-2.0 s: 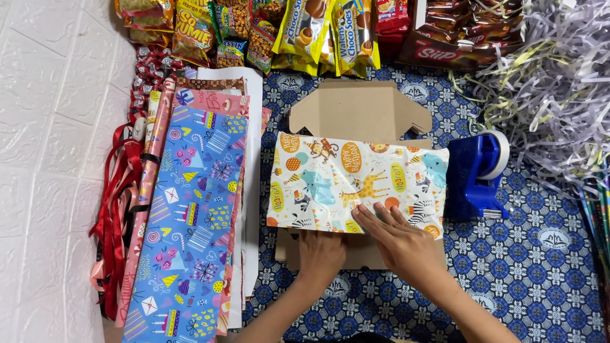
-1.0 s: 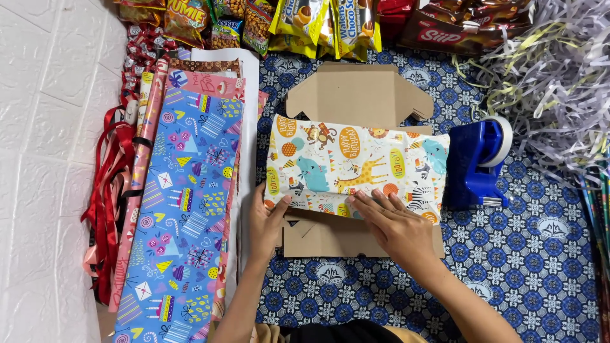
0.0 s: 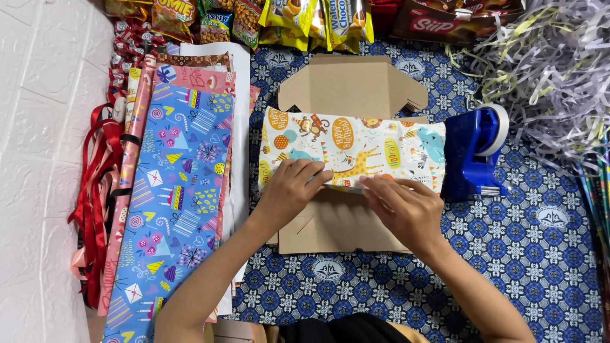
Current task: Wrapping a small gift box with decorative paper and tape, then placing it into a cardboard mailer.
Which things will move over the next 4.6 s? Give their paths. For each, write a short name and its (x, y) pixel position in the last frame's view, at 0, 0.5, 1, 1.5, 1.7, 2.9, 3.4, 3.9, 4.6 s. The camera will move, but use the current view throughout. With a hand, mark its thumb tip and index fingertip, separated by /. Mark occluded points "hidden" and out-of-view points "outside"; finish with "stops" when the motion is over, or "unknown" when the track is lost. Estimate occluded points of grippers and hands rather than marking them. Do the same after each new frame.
gift box in animal-print wrapping paper: (353, 152) (353, 151) (354, 129) stops
piece of clear tape: hidden hidden hidden hidden hidden (487, 199) (396, 205) (347, 184) (340, 170)
left hand: (327, 183)/(328, 174) (321, 181)/(327, 174) (320, 161)/(332, 151) (307, 159)/(329, 152) (304, 159)/(328, 154) (304, 158)/(328, 153) (320, 162)/(331, 152) stops
right hand: (368, 193)/(361, 180) (364, 186)/(358, 160) (371, 163)/(364, 135) (437, 169)/(450, 145) (509, 178)/(510, 169) (484, 204)/(483, 209) (402, 205)/(401, 201) (347, 186)/(350, 179) (340, 177)/(342, 172)

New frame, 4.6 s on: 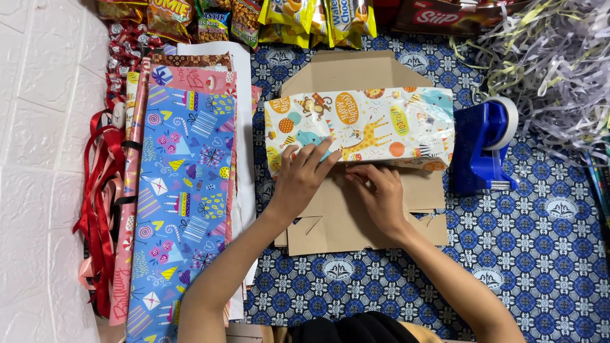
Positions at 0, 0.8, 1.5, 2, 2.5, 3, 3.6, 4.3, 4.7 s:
gift box in animal-print wrapping paper: (359, 128) (359, 127) (360, 127) (360, 128) (359, 128) (360, 129) (356, 135) (340, 193) (359, 164)
left hand: (328, 161)/(339, 150) (327, 162)/(339, 152) (327, 161)/(339, 152) (327, 161)/(339, 152) (326, 162)/(339, 152) (335, 172)/(340, 156) (346, 192)/(330, 173) (315, 225)/(300, 195) (326, 200)/(314, 165)
right hand: (348, 177)/(350, 172) (353, 183)/(351, 168) (357, 186)/(352, 167) (353, 181)/(350, 177) (355, 178)/(356, 176) (363, 182)/(358, 180) (372, 117)/(374, 93) (389, 200)/(379, 165) (404, 195)/(408, 156)

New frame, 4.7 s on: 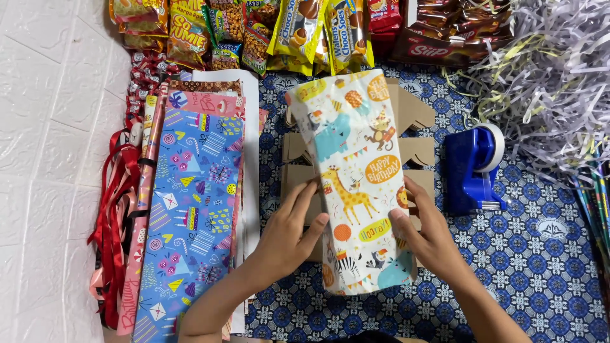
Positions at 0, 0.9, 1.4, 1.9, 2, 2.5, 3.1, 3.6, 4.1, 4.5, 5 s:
gift box in animal-print wrapping paper: (355, 184) (395, 147) (372, 174) (367, 174) (367, 174) (367, 174) (361, 158) (358, 147) stops
left hand: (324, 216)/(314, 184) (339, 235)/(346, 188) (332, 192)/(334, 198) (297, 167)/(283, 142) (296, 166)/(283, 141) (299, 169)/(287, 140) (330, 188)/(332, 155) (321, 181)/(323, 156) (311, 176)/(319, 180) (313, 180)/(320, 190) (315, 179)/(318, 193)
right hand: (395, 212)/(400, 177) (448, 203)/(422, 172) (435, 169)/(414, 184) (415, 175)/(435, 148) (418, 174)/(438, 148) (410, 176)/(412, 153) (398, 178)/(396, 161) (396, 177)/(389, 152) (424, 172)/(405, 180) (407, 176)/(393, 185) (401, 180)/(392, 189)

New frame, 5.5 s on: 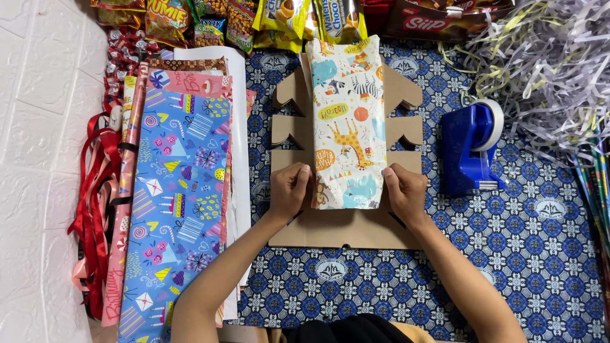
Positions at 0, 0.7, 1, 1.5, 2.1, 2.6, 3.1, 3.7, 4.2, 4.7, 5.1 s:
left hand: (307, 164)/(307, 185) (335, 172)/(321, 196) (332, 176)/(325, 197) (335, 182)/(322, 200) (336, 179)/(316, 203) (334, 182)/(317, 203) (335, 181)/(313, 202) (334, 182)/(315, 202) (325, 177)/(322, 189) (323, 172)/(320, 190) (324, 172)/(314, 194)
right hand: (389, 169)/(387, 186) (373, 177)/(383, 200) (367, 186)/(366, 200) (358, 193)/(356, 194) (356, 188)/(354, 187) (365, 183)/(365, 190) (365, 183)/(359, 190) (364, 190)/(361, 188) (360, 186)/(356, 186) (361, 186)/(356, 189) (369, 182)/(371, 187)

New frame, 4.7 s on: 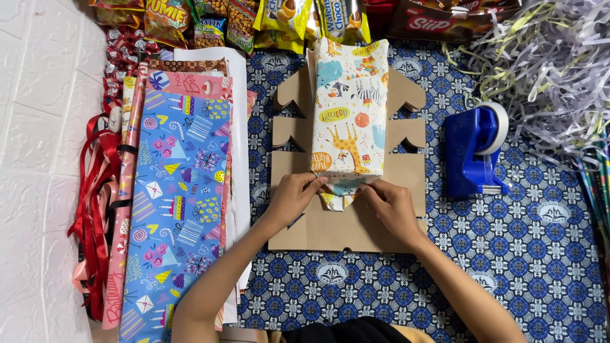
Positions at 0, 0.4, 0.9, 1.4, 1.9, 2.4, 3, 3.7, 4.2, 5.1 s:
left hand: (324, 175)/(321, 193) (326, 175)/(314, 198) (299, 161)/(307, 161) (303, 163)/(306, 162) (305, 170)/(309, 141) (308, 172)/(323, 151) (304, 174)/(323, 151) (319, 168)/(338, 178) (322, 181)/(321, 176) (320, 185)/(322, 178)
right hand: (362, 188)/(358, 192) (371, 186)/(372, 191) (394, 174)/(379, 176) (390, 175)/(380, 176) (379, 179)/(385, 156) (374, 180)/(365, 155) (370, 176)/(365, 154) (363, 174)/(356, 177) (364, 174)/(356, 179) (364, 178)/(351, 180)

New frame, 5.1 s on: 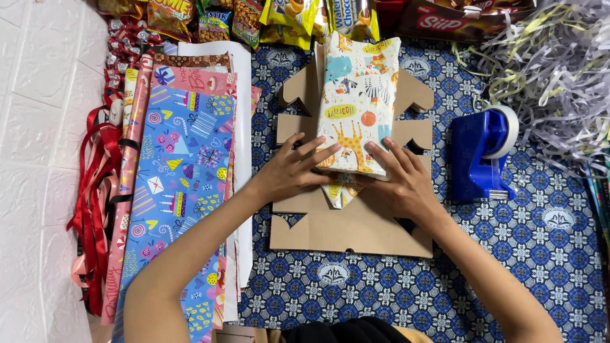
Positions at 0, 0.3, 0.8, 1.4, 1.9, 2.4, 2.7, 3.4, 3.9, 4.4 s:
left hand: (325, 185)/(327, 178) (324, 186)/(332, 180) (327, 193)/(337, 177) (333, 185)/(329, 175) (336, 177)/(330, 172) (337, 174)/(330, 168) (336, 175)/(331, 169) (336, 173)/(332, 173) (337, 176)/(335, 174) (341, 178)/(340, 173)
right hand: (370, 180)/(357, 181) (365, 187)/(360, 181) (357, 191)/(357, 180) (360, 184)/(359, 180) (359, 179)/(361, 177) stops

